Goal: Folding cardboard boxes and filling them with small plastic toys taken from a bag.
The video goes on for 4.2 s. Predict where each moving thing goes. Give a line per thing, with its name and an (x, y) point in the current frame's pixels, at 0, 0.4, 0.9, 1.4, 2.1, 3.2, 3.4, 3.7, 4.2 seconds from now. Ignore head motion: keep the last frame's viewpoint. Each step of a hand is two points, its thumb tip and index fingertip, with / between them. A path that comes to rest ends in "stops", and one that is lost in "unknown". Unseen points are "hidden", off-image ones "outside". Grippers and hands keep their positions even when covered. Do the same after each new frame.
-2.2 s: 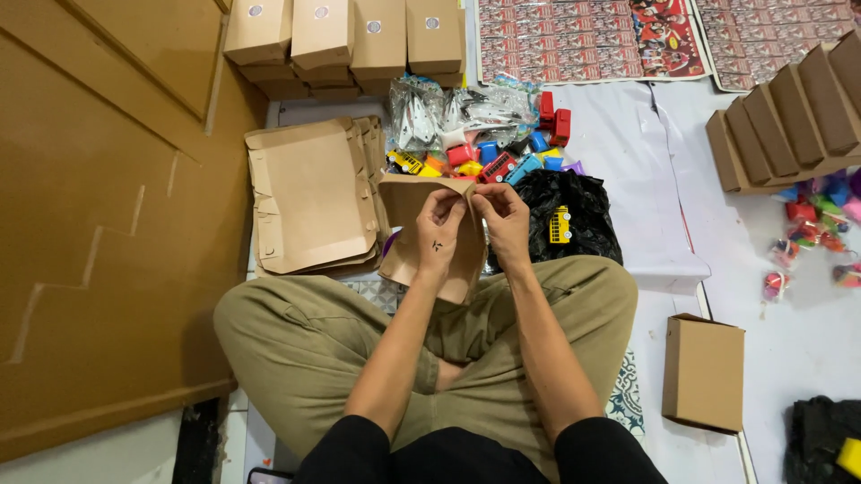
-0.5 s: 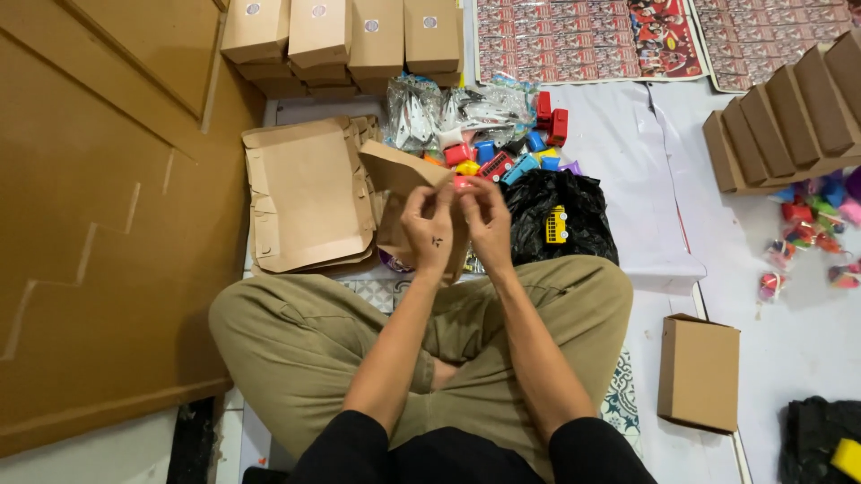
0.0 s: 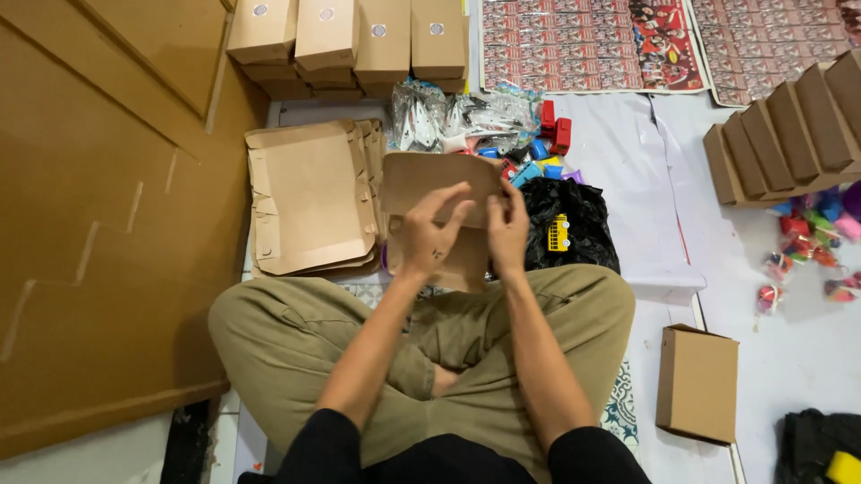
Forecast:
brown folding cardboard box: (439, 219) (445, 229) (372, 183) (361, 192) stops
yellow toy bus: (558, 233) (558, 233) (558, 233) (578, 213) (607, 184) (550, 233) (542, 229) stops
black plastic bag: (565, 223) (565, 223) (565, 223) (565, 223) (554, 222) (427, 232) (434, 237) (442, 238) (444, 249)
left hand: (473, 202)/(469, 188) (409, 223)/(396, 203) (323, 204)/(313, 186) (356, 217)/(323, 199) (557, 248)/(554, 235) (377, 200)/(384, 192) (391, 190)/(407, 178) (407, 207)/(413, 194) (452, 229)/(438, 189)
right hand: (493, 201)/(499, 180) (505, 199)/(505, 190) (548, 178)/(558, 171) (549, 234)/(562, 207) (599, 180)/(631, 171) (538, 206)/(556, 190) (492, 201)/(505, 173) (464, 217)/(465, 210) (473, 222)/(466, 210)

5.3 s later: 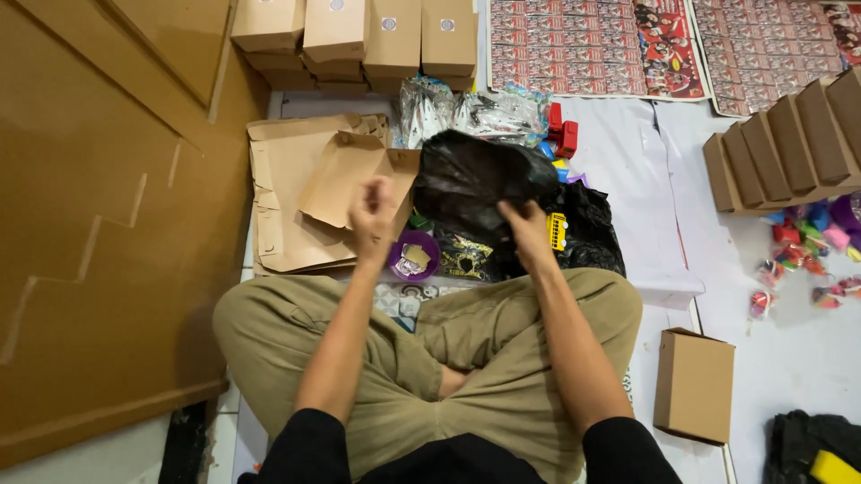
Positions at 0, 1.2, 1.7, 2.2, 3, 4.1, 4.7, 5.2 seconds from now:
black plastic bag: (480, 181) (458, 258) (450, 255) (431, 235) (466, 233) (471, 252) (466, 246) (468, 243)
green clay packet: (495, 204) (495, 204) (495, 204) (491, 212) (512, 190) (477, 225) (472, 229) (477, 235)
left hand: (390, 184)/(388, 181) (439, 237)/(454, 238) (415, 223)/(420, 227) (387, 202)/(395, 199) (424, 211)/(433, 188) (444, 243)/(448, 229) (442, 238)/(439, 215) (450, 236)/(446, 213)
right hand: (499, 203)/(509, 201) (486, 227)/(478, 211) (484, 254)/(494, 251) (500, 211)/(491, 202) (501, 196)/(502, 187) (484, 238)/(480, 226) (481, 241)/(481, 222) (485, 200)/(480, 206)

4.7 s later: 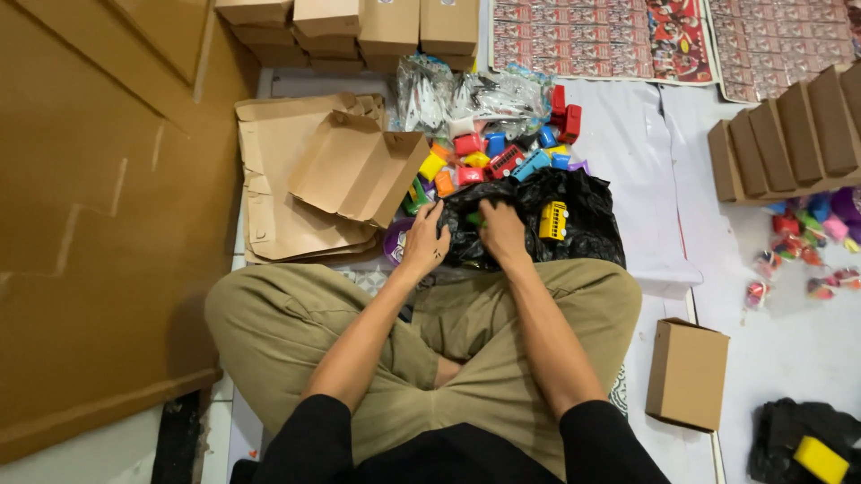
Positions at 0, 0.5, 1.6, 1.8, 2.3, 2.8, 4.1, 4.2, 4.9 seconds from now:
black plastic bag: (468, 234) (470, 231) (480, 237) (481, 239) (478, 235) (473, 238) (474, 238) (474, 239) (477, 252)
red clay packet: (470, 175) (470, 175) (483, 160) (467, 223) (469, 213) (462, 233) stops
orange clay packet: (444, 183) (444, 183) (444, 183) (444, 183) (444, 183) (444, 183) (474, 160) (483, 163) (469, 235)
left hand: (444, 227)/(441, 203) (453, 225)/(449, 201) (470, 259)/(460, 260) (466, 261)/(460, 254) (467, 243)/(458, 240) (457, 243)/(459, 230) (461, 248)/(458, 240) (459, 245)/(456, 240) (466, 242)/(468, 226)
right hand: (484, 229)/(484, 211) (489, 188)/(484, 194) (478, 179)/(486, 151) (470, 236)/(473, 220) (475, 227)/(480, 211) (470, 222)/(471, 202) (477, 175)/(484, 160) (483, 178)/(493, 165) (472, 234)/(467, 226)

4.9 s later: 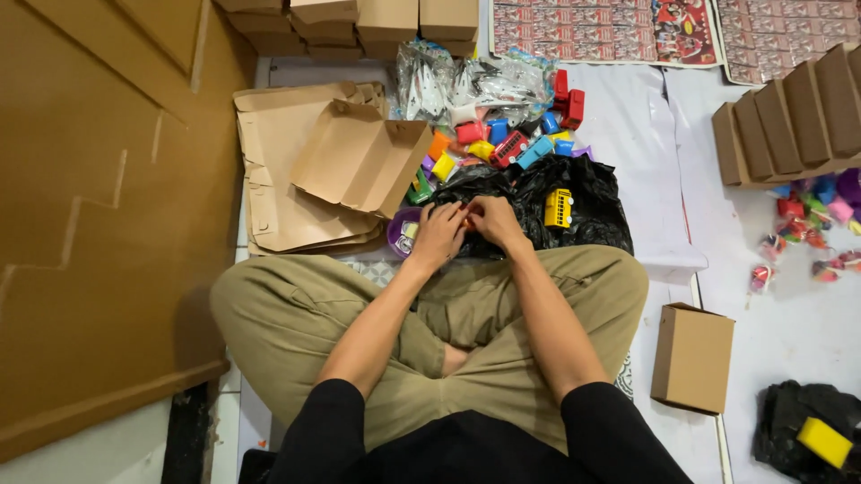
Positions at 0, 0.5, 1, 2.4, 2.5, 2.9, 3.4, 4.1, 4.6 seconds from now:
orange clay packet: (468, 219) hidden hidden (449, 227) (449, 227) (449, 227) (449, 227) hidden hidden
left hand: (465, 227)/(467, 210) (466, 236)/(461, 222) (458, 240)/(454, 224) (441, 232)/(437, 217) (442, 236)/(438, 213) (445, 224)/(440, 217) (446, 221)/(441, 211) (448, 225)/(447, 209) (454, 234)/(453, 221)
right hand: (471, 218)/(466, 211) (491, 192)/(490, 188) (477, 217)/(478, 200) (485, 207)/(485, 203) (480, 194)/(480, 188) (439, 190)/(444, 187) (457, 156)/(459, 153) (470, 217)/(481, 210) (498, 205)/(497, 203)

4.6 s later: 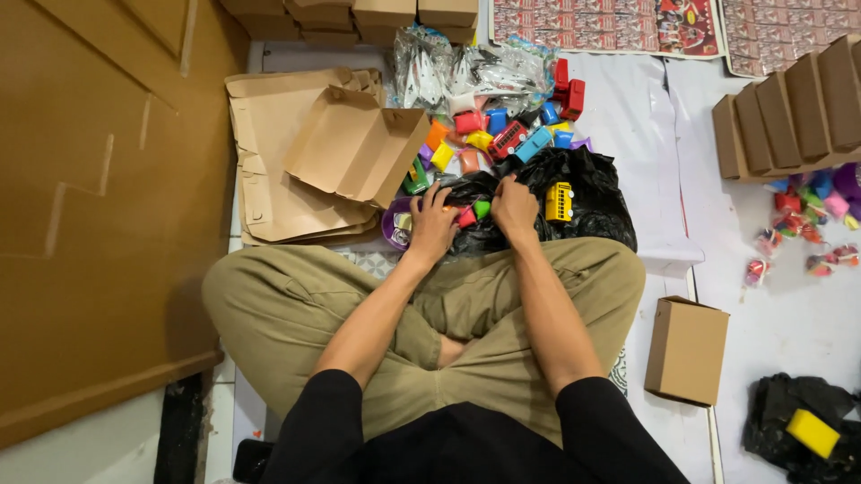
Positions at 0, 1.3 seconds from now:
black plastic bag: (474, 223) (473, 164)
left hand: (456, 227)/(456, 214) (440, 178)/(456, 159)
right hand: (501, 198)/(500, 196) (493, 175)/(516, 140)

